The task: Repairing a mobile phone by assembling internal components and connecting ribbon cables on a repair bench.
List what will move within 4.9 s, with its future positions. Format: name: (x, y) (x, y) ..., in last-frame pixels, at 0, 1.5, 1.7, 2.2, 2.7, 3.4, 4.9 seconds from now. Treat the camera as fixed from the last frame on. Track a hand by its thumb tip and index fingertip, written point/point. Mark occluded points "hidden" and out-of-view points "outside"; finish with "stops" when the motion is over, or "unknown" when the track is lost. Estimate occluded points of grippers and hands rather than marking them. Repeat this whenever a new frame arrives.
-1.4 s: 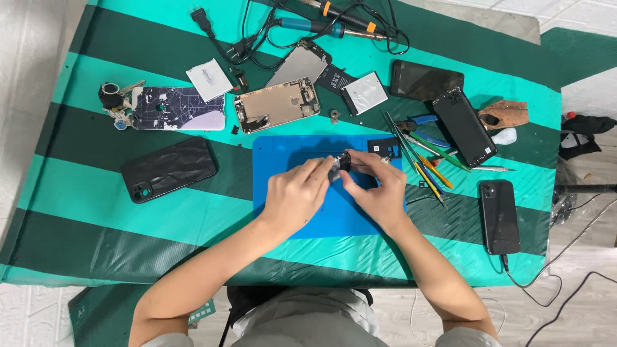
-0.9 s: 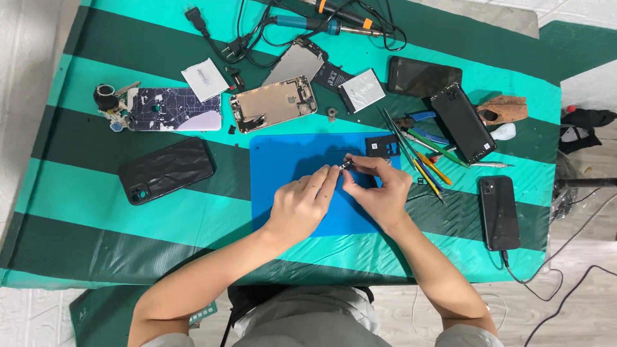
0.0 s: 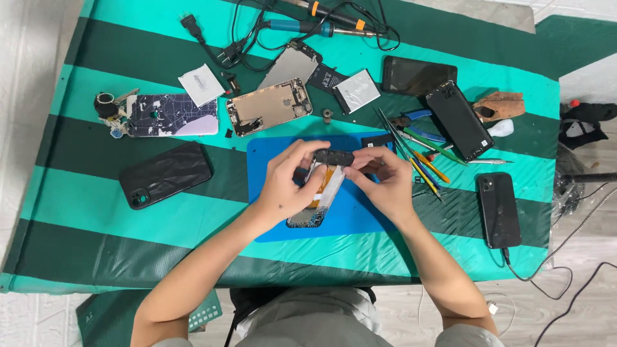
opened phone chassis with orange ribbon cable: (316, 193) (341, 201) (328, 203) (325, 209) (326, 208) (327, 210) (327, 213)
small black speaker cover: (334, 157) (341, 163) (326, 166) (322, 171) (333, 170) hidden (320, 176)
left hand: (321, 164)/(331, 144) (322, 173)/(331, 154) (308, 171)/(315, 161) (302, 177)/(297, 181) (310, 176)/(309, 181) (314, 177)/(315, 173) (308, 184)/(307, 175)
right hand: (345, 169)/(353, 153) (359, 170)/(361, 147) (339, 175)/(335, 156) (339, 173)/(329, 160) (337, 178)/(334, 161) (336, 180)/(332, 165) (336, 182)/(332, 169)

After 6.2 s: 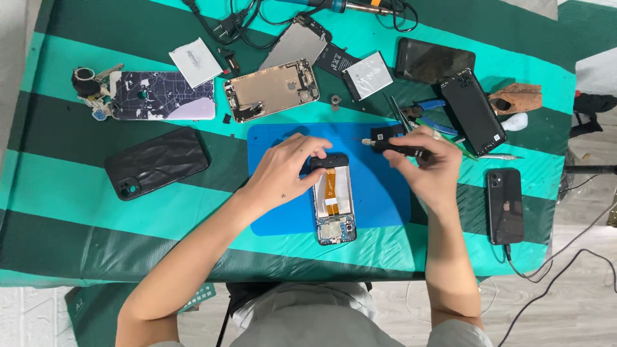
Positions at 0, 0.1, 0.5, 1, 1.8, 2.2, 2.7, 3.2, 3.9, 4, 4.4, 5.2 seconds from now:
small black speaker cover: (330, 161) (329, 161) (328, 162) (327, 162) (327, 162) (327, 162) (329, 162) (330, 163) (342, 170) stops
black precision screwdriver: (397, 147) (408, 151) (375, 140) (362, 149) (345, 121) (359, 127) (356, 127) (353, 127) (404, 145) (412, 147) (413, 153) (419, 148)
left hand: (321, 170)/(330, 150) (322, 169)/(331, 146) (319, 171)/(329, 142) (319, 170)/(330, 144) (319, 170)/(329, 143) (319, 170)/(327, 140) (319, 175)/(327, 140) (320, 170)/(333, 144) (334, 182)/(328, 145) (335, 185)/(329, 150) (336, 191)/(330, 155) (332, 184)/(324, 152)
right hand: (382, 153)/(391, 141) (386, 155)/(396, 145) (354, 146)/(361, 131) (344, 150)/(350, 144) (334, 136)/(334, 122) (346, 134)/(350, 124) (342, 136)/(347, 126) (339, 138)/(344, 128) (393, 150)/(404, 139) (396, 153)/(407, 143) (400, 163)/(407, 150) (409, 155)/(412, 145)

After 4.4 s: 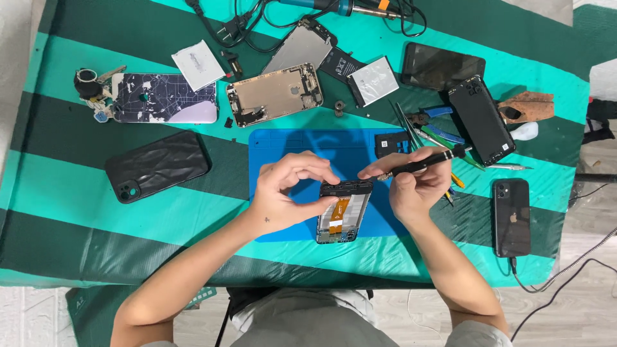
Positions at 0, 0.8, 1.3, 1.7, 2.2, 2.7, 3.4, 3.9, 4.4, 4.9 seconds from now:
opened phone chassis with orange ribbon cable: (342, 211) (342, 209) (340, 207) (342, 205) (341, 196) (333, 201) stops
small black speaker cover: (346, 188) (344, 183) (343, 179) (346, 175) (346, 160) (325, 163) hidden hidden hidden hidden
black precision screwdriver: (418, 165) (434, 161) (417, 155) (412, 151) (392, 136) (311, 149) (297, 158) (278, 162) (289, 159) (281, 164)
left hand: (337, 200)/(332, 164) (334, 193)/(326, 160) (333, 192)/(326, 150) (332, 190)/(328, 146) (329, 175)/(324, 144) (320, 180)/(319, 137) (324, 186)/(315, 123) (323, 182)/(316, 123) (328, 184)/(316, 118) (325, 180)/(317, 121)
right hand: (404, 175)/(412, 161) (413, 166)/(417, 156) (404, 156)/(412, 151) (403, 150)/(407, 144) (375, 133)/(374, 130) (314, 152)/(326, 141) (304, 165)/(309, 151) (296, 163)/(291, 151) (299, 161)/(304, 151) (294, 164)/(298, 155)

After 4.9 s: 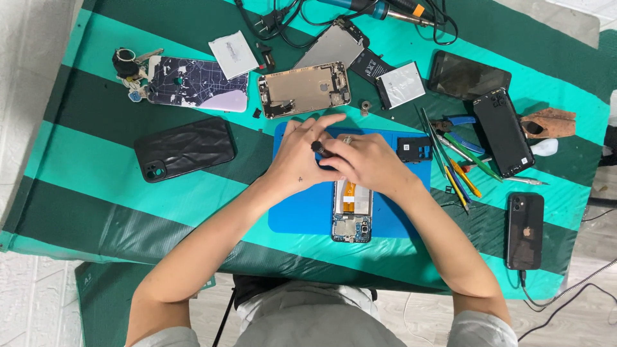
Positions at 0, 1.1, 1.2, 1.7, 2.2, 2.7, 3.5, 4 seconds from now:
black precision screwdriver: (325, 152) (400, 178) (405, 187) (399, 198) stops
metal tweezers: (433, 135) (433, 135) (433, 135) (439, 151) (383, 134) (343, 148) (304, 152) (314, 146)
left hand: (346, 177)/(344, 118) (345, 166)/(347, 156) (344, 166)/(347, 157) (341, 174)/(344, 155) (339, 175)/(338, 159) (343, 177)/(337, 157) (340, 158)/(320, 161) (342, 169)/(326, 164)
right hand: (321, 158)/(324, 150) (392, 189)/(401, 184) (395, 195)/(406, 192) (435, 160)/(438, 156) (375, 158)/(383, 149) (339, 156)/(353, 160) (322, 155)/(316, 149) (328, 154)/(330, 149)

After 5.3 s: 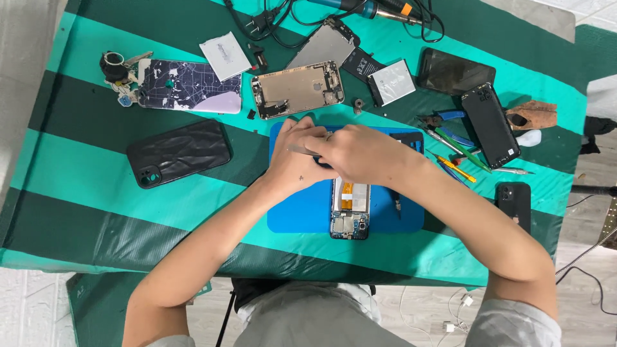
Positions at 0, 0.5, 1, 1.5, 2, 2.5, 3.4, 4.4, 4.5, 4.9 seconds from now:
small black speaker cover: hidden (353, 158) (354, 158) (358, 153) (378, 148) (381, 146) stops
metal tweezers: (308, 151) (392, 100) (433, 127) (439, 137) stops
left hand: (338, 160)/(317, 162) (338, 166)/(338, 156) (340, 159)/(343, 154) (347, 157)/(348, 148) (345, 173)/(360, 140) (339, 165)/(362, 133) (336, 216)/(368, 141) (332, 217)/(364, 151) (333, 215)/(363, 151) (336, 203)/(363, 147)
right hand: (320, 155)/(308, 150) (370, 137)/(371, 120) (436, 138)/(437, 137) (378, 161)/(375, 154) (389, 154)/(387, 155) (393, 152)/(391, 155) stops

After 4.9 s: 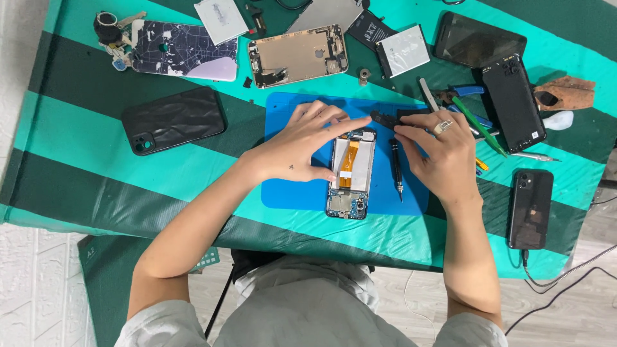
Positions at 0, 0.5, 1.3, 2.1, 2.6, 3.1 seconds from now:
small black speaker cover: (387, 120) (381, 123) (358, 135) (353, 133) stops
left hand: (334, 181)/(365, 121) (339, 153)/(361, 110) (342, 138)/(353, 120) (342, 140)/(352, 120) (343, 140)/(353, 121) (339, 141)/(354, 112)
right hand: (397, 129)/(397, 132) (395, 132)/(392, 135) (379, 141)/(376, 145) (380, 140)/(363, 144) (378, 137)/(361, 142) (374, 142)/(362, 136)

